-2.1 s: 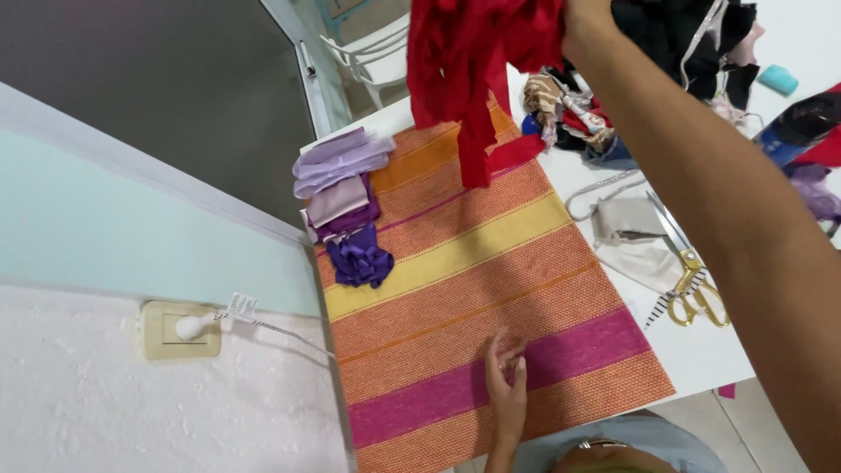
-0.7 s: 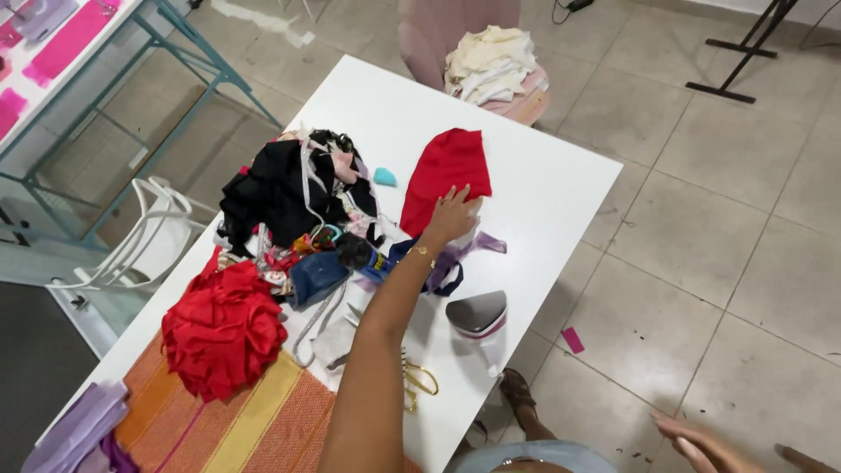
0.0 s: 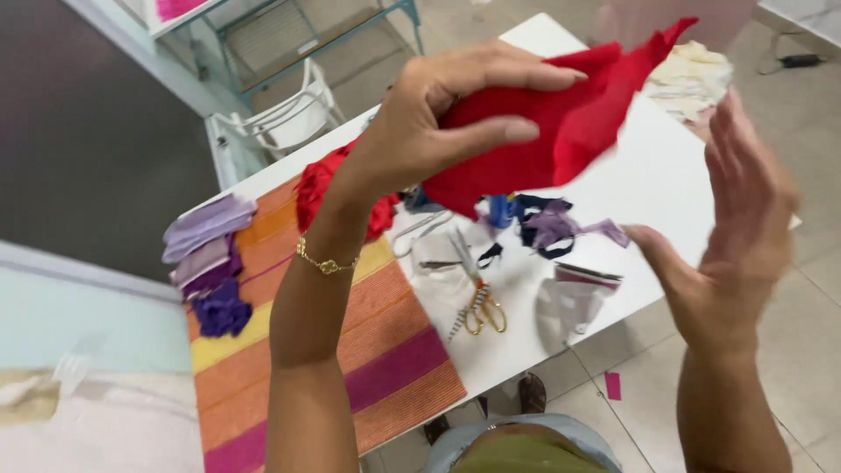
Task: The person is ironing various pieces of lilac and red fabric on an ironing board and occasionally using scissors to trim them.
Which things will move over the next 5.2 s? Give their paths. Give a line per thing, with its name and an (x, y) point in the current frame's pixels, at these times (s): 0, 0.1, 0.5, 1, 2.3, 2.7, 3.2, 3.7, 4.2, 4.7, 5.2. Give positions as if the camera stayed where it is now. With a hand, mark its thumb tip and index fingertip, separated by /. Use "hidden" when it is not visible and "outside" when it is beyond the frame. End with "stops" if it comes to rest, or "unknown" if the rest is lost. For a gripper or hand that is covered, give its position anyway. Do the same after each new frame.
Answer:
angular red fabric piece: (545, 125) (502, 162) (258, 417) (288, 387) (296, 377) (282, 382) (259, 407) (238, 414) (201, 373) (213, 382) (135, 399)
white and purple clothes iron: (578, 297) (578, 297) (578, 297) (578, 297) (537, 316) (398, 330) (326, 359) (296, 362) (296, 388) (273, 424) (284, 389)
left hand: (531, 115)/(559, 66) (467, 205)/(483, 127) (136, 382)/(124, 356) (217, 382)/(219, 383) (231, 378)/(205, 388) (251, 363)/(245, 368) (233, 368)/(224, 364) (226, 418)/(239, 406) outside outside (147, 465)/(151, 455)
right hand: (622, 232)/(723, 144) (501, 233)/(616, 103) (363, 405)/(361, 406) (377, 337)/(378, 327) (505, 337)/(521, 333) (365, 333)/(391, 330) (290, 370)/(312, 353) (257, 375)/(282, 357) (252, 411)/(281, 392) (223, 441)/(253, 418) (237, 401)/(267, 384)

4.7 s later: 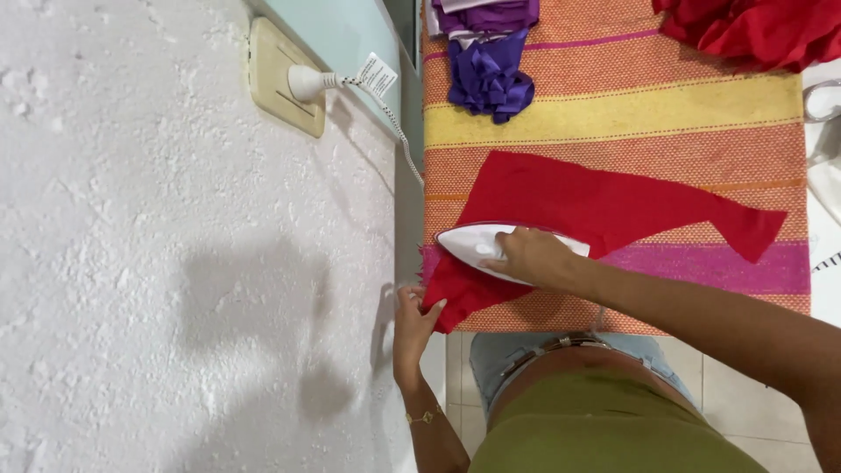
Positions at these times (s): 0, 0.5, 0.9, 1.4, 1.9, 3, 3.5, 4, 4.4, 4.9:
white and purple clothes iron: (513, 254) (530, 221) (604, 218) (635, 244) (638, 192) (503, 217) (504, 263) (558, 255) (603, 236) (603, 243)
left hand: (444, 300)/(424, 291) (422, 252)/(416, 240) (475, 206)/(478, 180) (527, 190)/(515, 157) (504, 191)/(491, 160) (412, 267)/(394, 248) (399, 268)/(397, 241) (446, 215)/(434, 189) (513, 206)/(501, 177) (512, 204)/(499, 175)
right hand: (485, 257)/(505, 242) (503, 217)/(528, 210) (573, 208)/(598, 210) (619, 228)/(645, 238) (613, 189)/(640, 205) (472, 214)/(500, 209) (477, 260)/(502, 255) (533, 257)/(557, 254) (583, 231)/(610, 238) (587, 232)/(614, 241)

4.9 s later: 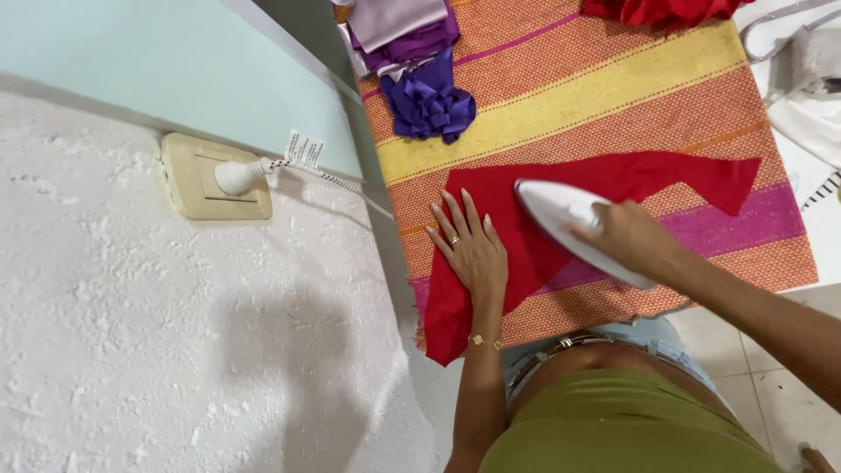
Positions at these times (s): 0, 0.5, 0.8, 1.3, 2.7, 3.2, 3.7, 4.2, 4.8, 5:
angular red fabric piece: (523, 234) (523, 234) (523, 234) (523, 234) (541, 202) (541, 198) (545, 189) (552, 185) (510, 246) (490, 237)
white and purple clothes iron: (586, 231) (481, 217) (513, 252) (628, 196) (648, 162) (661, 165) (739, 172) (700, 159) (532, 198) (492, 181)
left hand: (486, 215)/(464, 190) (387, 279)/(357, 267) (400, 261)/(369, 241) (485, 198)/(442, 183) (436, 177)/(423, 181) (434, 176)/(421, 180) (434, 177)/(420, 180) (428, 174)/(424, 177) (417, 168)/(416, 168) (423, 210)/(414, 215)
right hand: (568, 224)/(599, 224) (445, 217)/(473, 208) (483, 256)/(508, 243) (610, 187)/(637, 191) (633, 189)/(655, 175) (642, 184)/(666, 176) (728, 169)/(744, 181) (684, 160)/(699, 164) (502, 210)/(525, 193) (464, 192)/(492, 178)

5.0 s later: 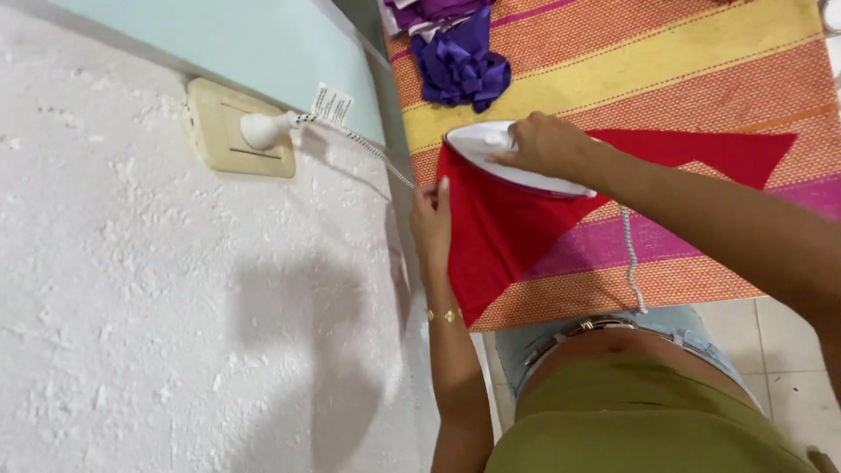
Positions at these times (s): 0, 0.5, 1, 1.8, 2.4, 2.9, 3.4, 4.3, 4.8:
angular red fabric piece: (519, 213) (512, 232) (547, 177) (623, 174) (822, 191) (753, 175) (688, 156) (651, 157) (749, 131)
white and purple clothes iron: (519, 158) (509, 181) (521, 236) (606, 260) (606, 260) (606, 260) (606, 260) (748, 165) (646, 128)
left hand: (446, 184)/(435, 189) (431, 261)/(437, 274) (427, 263)/(431, 272) (562, 169)/(560, 163) (652, 222)/(653, 198) (599, 150)/(591, 152) (536, 146)/(525, 139) (502, 144)/(496, 152) (493, 143)/(483, 143)
right hand: (489, 168)/(519, 155) (476, 192)/(501, 177) (492, 247)/(518, 233) (572, 225)/(584, 138) outside (809, 126)/(811, 132) (722, 87)/(738, 63) (741, 147)/(756, 175) (622, 126)/(644, 156)

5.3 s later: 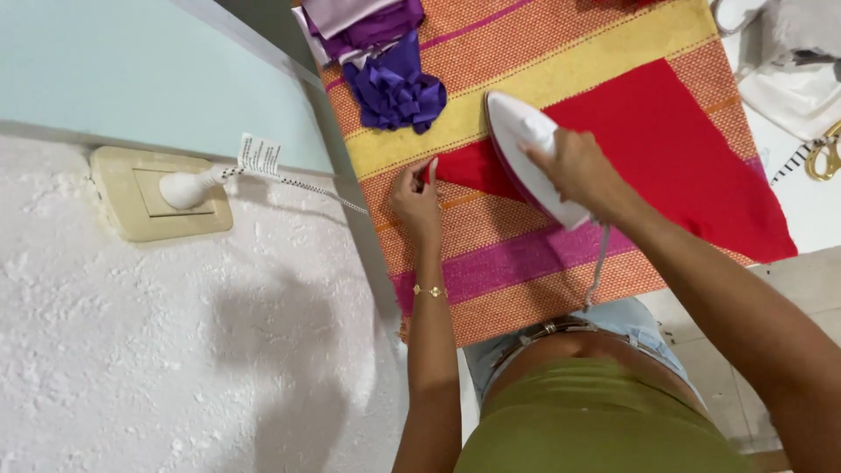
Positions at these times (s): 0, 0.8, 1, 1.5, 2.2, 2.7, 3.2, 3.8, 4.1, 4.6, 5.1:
angular red fabric piece: (644, 145) (603, 164) (604, 163) (627, 158) (627, 158) (627, 158) (697, 169) (803, 145) outside outside outside
white and purple clothes iron: (536, 158) (483, 189) (483, 196) (476, 196) (519, 194) (631, 182) (508, 257) stops
left hand: (434, 165)/(427, 162) (423, 171)/(412, 165) (411, 175)/(398, 167) (376, 195)/(375, 183) (448, 172)/(433, 140) (423, 157)/(418, 133) (632, 115)/(613, 79) (606, 18)/(607, 4) (667, 17)/(655, 34) (743, 121)/(754, 96) (812, 126)/(788, 120)
right hand: (525, 151)/(548, 167) (466, 182)/(492, 185) (466, 188)/(493, 191) (458, 193)/(483, 188) (505, 189)/(533, 195) (626, 175)/(639, 204) (590, 213)/(598, 188) (805, 232)/(787, 239) (818, 170)/(784, 169) (806, 64)/(767, 95) outside

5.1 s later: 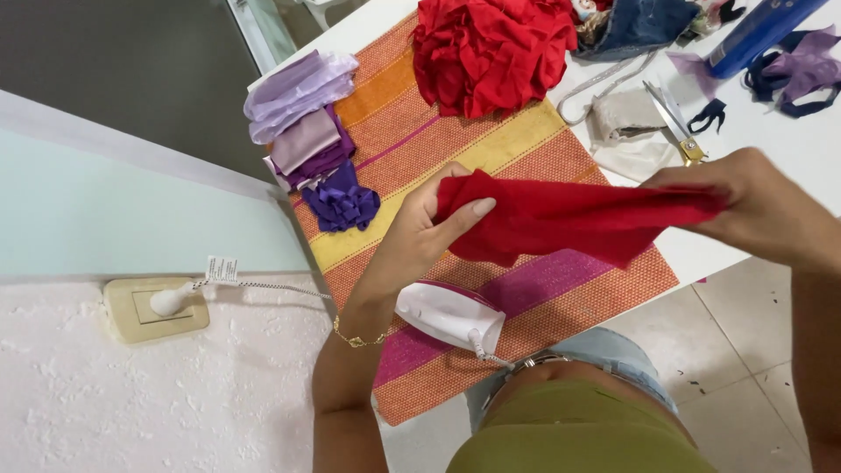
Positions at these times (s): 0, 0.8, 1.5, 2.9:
angular red fabric piece: (565, 221) (511, 200) (515, 221) (460, 145)
left hand: (487, 199)/(487, 195) (467, 183)/(474, 170) (480, 211)/(476, 197) (455, 154)/(462, 158)
right hand: (653, 217)/(629, 201) (553, 164)/(552, 144) (560, 196)/(558, 178) (449, 201)/(447, 184)

